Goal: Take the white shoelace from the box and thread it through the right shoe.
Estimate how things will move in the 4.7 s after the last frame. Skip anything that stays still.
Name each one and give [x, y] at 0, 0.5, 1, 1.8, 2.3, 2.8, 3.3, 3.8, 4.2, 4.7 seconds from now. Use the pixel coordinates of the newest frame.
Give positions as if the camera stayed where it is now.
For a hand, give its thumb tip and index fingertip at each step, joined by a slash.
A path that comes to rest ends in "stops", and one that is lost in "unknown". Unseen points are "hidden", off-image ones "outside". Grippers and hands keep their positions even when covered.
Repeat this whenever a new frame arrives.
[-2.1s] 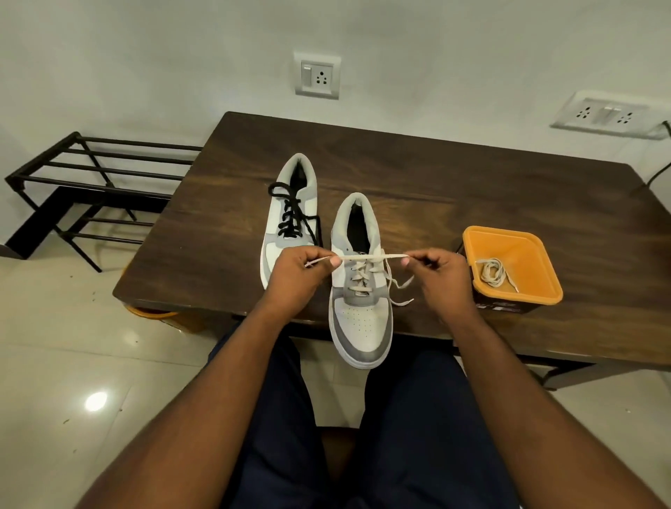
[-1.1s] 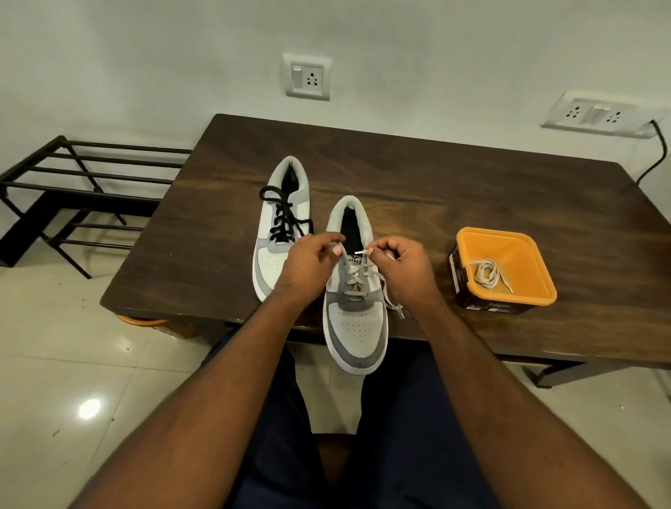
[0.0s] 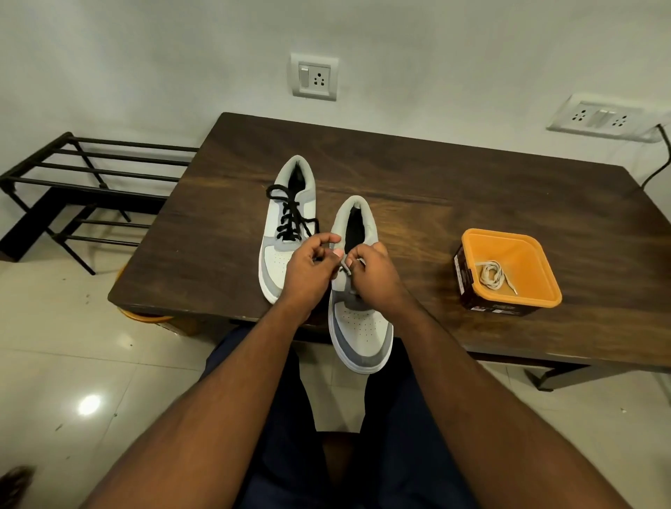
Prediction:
white shoelace: [347, 268] [351, 270] [361, 273] [358, 271] [366, 269] [361, 268] [362, 268] stops
left hand: [340, 248]/[339, 237] [320, 254]/[326, 254] [348, 258]/[345, 261] [335, 252]/[334, 258] [369, 253]/[373, 266] [321, 267]/[327, 280] [343, 257]/[348, 265] [364, 251]/[369, 242] [359, 243]/[362, 240] [366, 247]/[369, 251]
right hand: [350, 258]/[347, 264] [358, 265]/[353, 256] [381, 263]/[360, 252] [376, 263]/[363, 258] [384, 257]/[375, 228] [391, 269]/[385, 260] [381, 257]/[377, 250] [376, 250]/[375, 244] [388, 238]/[390, 229] [370, 252]/[368, 256]

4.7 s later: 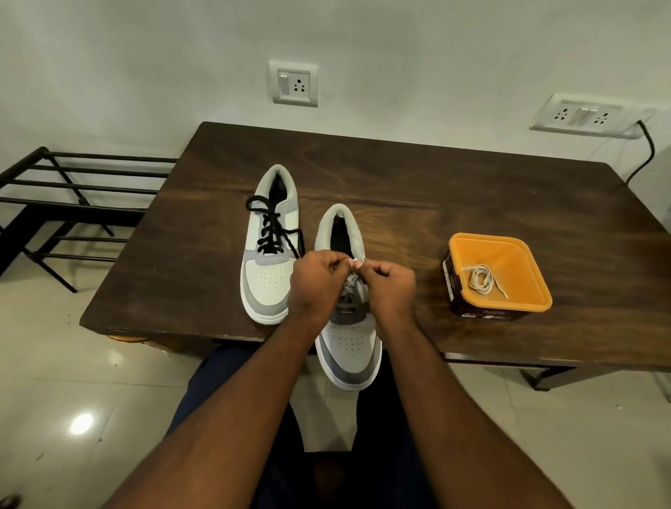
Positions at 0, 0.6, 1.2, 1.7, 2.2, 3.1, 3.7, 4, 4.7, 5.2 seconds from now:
left hand: [350, 258]/[354, 261] [352, 260]/[356, 269] [357, 284]/[336, 251] [359, 287]/[335, 256] [338, 265]/[336, 248] [350, 290]/[356, 300] [345, 275]/[347, 275] [334, 277]/[335, 272] [319, 265]/[334, 244] [331, 275]/[328, 246]
right hand: [354, 262]/[352, 267] [362, 271]/[355, 270] [427, 191]/[428, 179] [375, 236]/[373, 241] [379, 273]/[411, 233] [354, 249]/[349, 244] [357, 278]/[345, 253] [385, 260]/[381, 253] [350, 261]/[347, 260] [342, 257]/[334, 264]

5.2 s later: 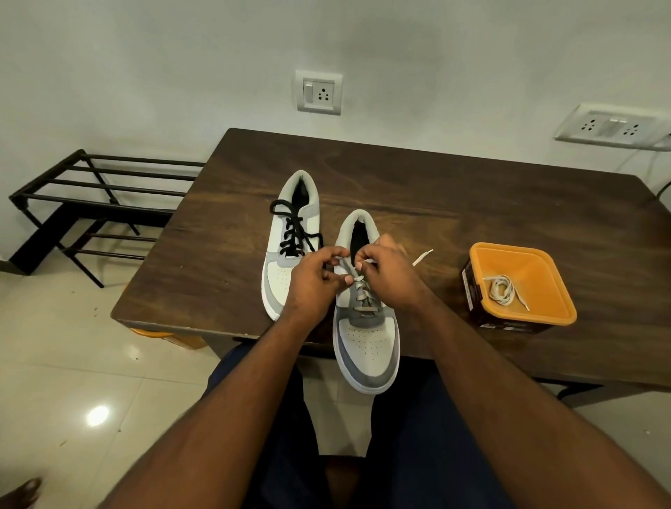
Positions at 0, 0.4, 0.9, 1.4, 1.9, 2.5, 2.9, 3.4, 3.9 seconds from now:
white shoelace: [362, 284] [361, 285] [357, 279] [358, 282] [363, 280] [363, 278] [364, 266] stops
left hand: [351, 279]/[349, 251] [349, 275]/[342, 266] [257, 244]/[239, 227] [285, 253]/[292, 255] [344, 259]/[341, 272] [329, 271]/[332, 265] [361, 246]/[366, 223] [377, 258]/[345, 192] [352, 257]/[351, 223]
right hand: [362, 262]/[354, 269] [355, 266]/[349, 273] [368, 265]/[358, 267] [370, 271]/[361, 269] [376, 252]/[377, 266] [399, 269]/[395, 263] [365, 257]/[363, 257] [365, 241]/[364, 239] [363, 242]/[359, 243]

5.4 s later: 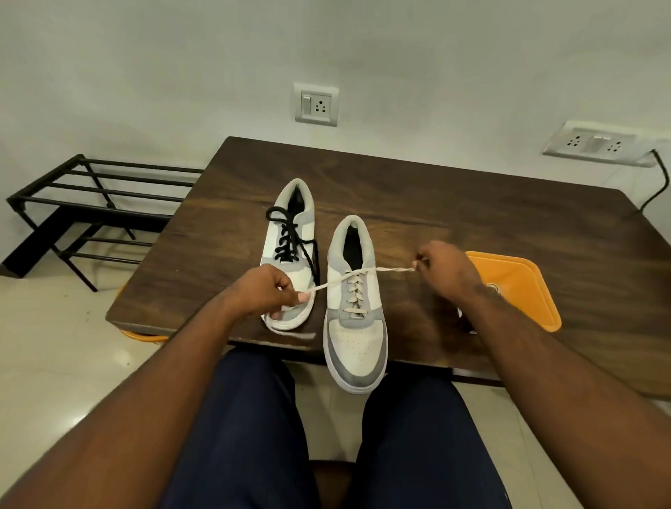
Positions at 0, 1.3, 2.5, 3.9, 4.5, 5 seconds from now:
left hand: [311, 298]/[289, 307] [335, 240]/[348, 246] [353, 263]/[357, 246] [352, 245]/[346, 255] [345, 287]/[336, 302] [325, 297]/[327, 314]
right hand: [417, 259]/[415, 261] [369, 249]/[362, 250] [356, 276]/[364, 234] [359, 275]/[381, 261] [376, 262]/[403, 257] [387, 269]/[409, 275]

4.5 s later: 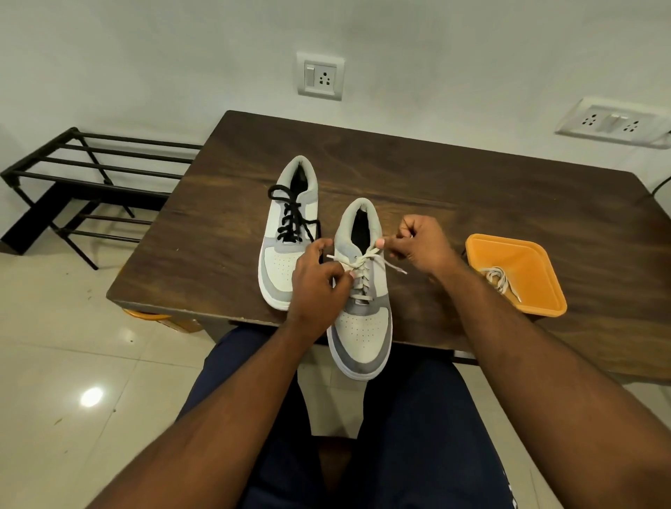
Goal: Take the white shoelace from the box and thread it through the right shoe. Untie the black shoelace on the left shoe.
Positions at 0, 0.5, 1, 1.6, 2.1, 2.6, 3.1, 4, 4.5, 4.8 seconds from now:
white and grey sneaker: [360, 291] [360, 291] [360, 291] [373, 220] [391, 188] stops
white and grey sneaker: [289, 232] [289, 232] [289, 232] [289, 232] [289, 232] [296, 236] [334, 264] [346, 282] stops
white shoelace: [363, 264] [362, 267] [367, 265] [391, 175] stops
black shoelace: [292, 215] [292, 215] [292, 215] [292, 215] [292, 215] [292, 215] [292, 215] [353, 277] [352, 277] [349, 265]
left hand: [349, 269]/[339, 284] [329, 279]/[330, 295] [341, 276]/[337, 273] [356, 222]/[351, 209] [375, 186]/[372, 177] [285, 215]/[278, 190] [326, 266]/[315, 248] [340, 285]/[331, 258] [341, 285]/[332, 261] [340, 285]/[332, 252]
right hand: [381, 243]/[409, 238] [392, 251]/[415, 257] [395, 263]/[406, 252] [382, 225]/[392, 209] [399, 188]/[406, 178] [317, 223]/[319, 202] [345, 274]/[350, 250] [373, 336]/[372, 345] [349, 322]/[363, 335] [349, 276]/[352, 264]

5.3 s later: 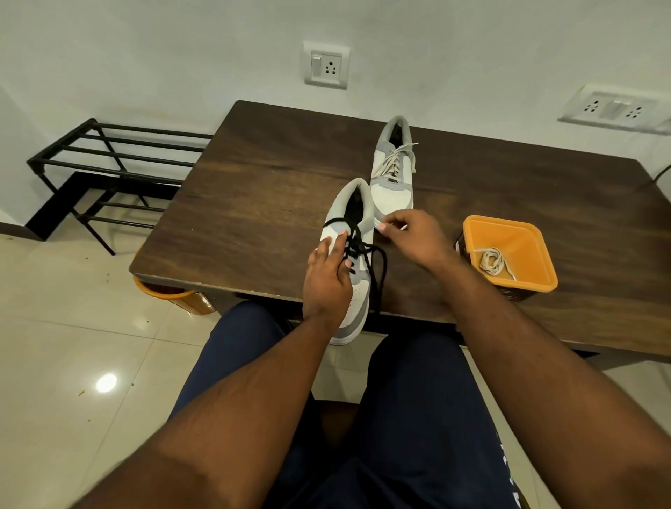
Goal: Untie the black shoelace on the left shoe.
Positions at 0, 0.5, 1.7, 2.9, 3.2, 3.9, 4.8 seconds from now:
left hand: [343, 259]/[340, 230] [342, 261]/[341, 231] [347, 247]/[341, 226] [353, 233]/[355, 217] [353, 230]/[353, 227] [340, 237]/[338, 238] [349, 228]/[347, 222]
right hand: [379, 225]/[380, 229] [386, 147]/[381, 152] [374, 171]/[363, 144] [359, 234]/[364, 232] [359, 228]/[359, 224] [359, 229]/[356, 225] [375, 222]/[374, 216]

